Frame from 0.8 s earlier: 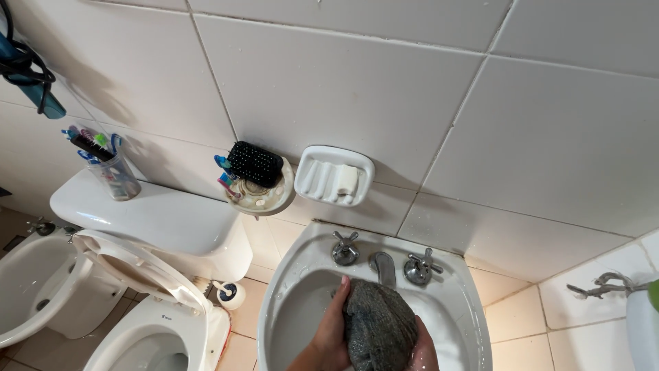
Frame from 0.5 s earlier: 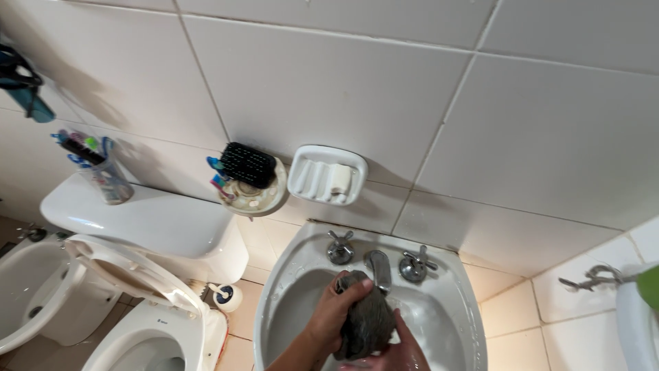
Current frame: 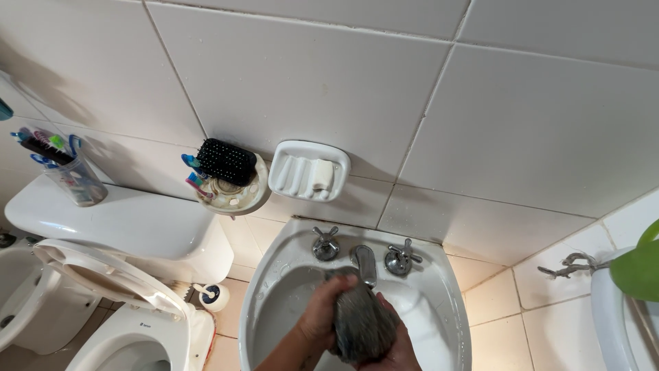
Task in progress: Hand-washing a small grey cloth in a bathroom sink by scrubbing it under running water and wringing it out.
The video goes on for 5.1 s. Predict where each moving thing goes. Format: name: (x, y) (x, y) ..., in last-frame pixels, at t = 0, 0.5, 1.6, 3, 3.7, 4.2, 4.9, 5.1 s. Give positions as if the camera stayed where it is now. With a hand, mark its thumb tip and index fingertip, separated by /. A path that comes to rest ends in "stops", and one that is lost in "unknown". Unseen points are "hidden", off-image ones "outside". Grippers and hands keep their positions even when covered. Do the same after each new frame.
small grey cloth: (361, 322) (359, 323) (363, 321) (358, 308) (374, 281) (350, 298) (374, 309) (373, 307)
left hand: (353, 281)/(359, 286) (354, 278)/(358, 289) (345, 283)/(358, 296) (387, 297)/(374, 300) (343, 242)/(374, 253) (361, 249)/(366, 273) (403, 301)/(405, 307) (397, 296)/(390, 304)
right hand: (377, 294)/(353, 291) (375, 305)/(376, 319) (375, 309)/(385, 299) (334, 328)/(332, 339) (394, 264)/(402, 257) (349, 311)/(340, 315) (330, 330)/(332, 351) (326, 325)/(325, 343)

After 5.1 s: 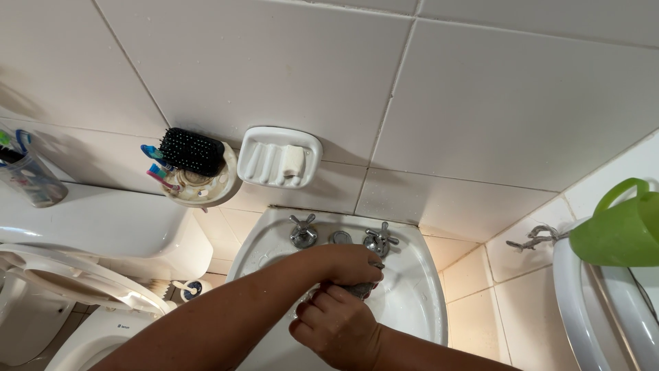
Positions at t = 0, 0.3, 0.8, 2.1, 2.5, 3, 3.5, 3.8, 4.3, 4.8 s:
small grey cloth: (352, 289) (349, 291) (355, 281) (317, 283) (305, 285) (260, 277) (198, 355) outside outside outside
left hand: (375, 277)/(369, 285) (378, 278)/(380, 271) (374, 268)/(372, 270) (304, 234)/(306, 244) (291, 237)/(295, 247) (235, 238)/(245, 248) (150, 357)/(138, 352) outside outside outside
right hand: (305, 310)/(305, 327) (298, 319)/(294, 307) (310, 320)/(312, 325) (369, 248)/(385, 229) (364, 234)/(382, 244) (261, 288)/(271, 249) (217, 294)/(211, 299) outside outside unknown

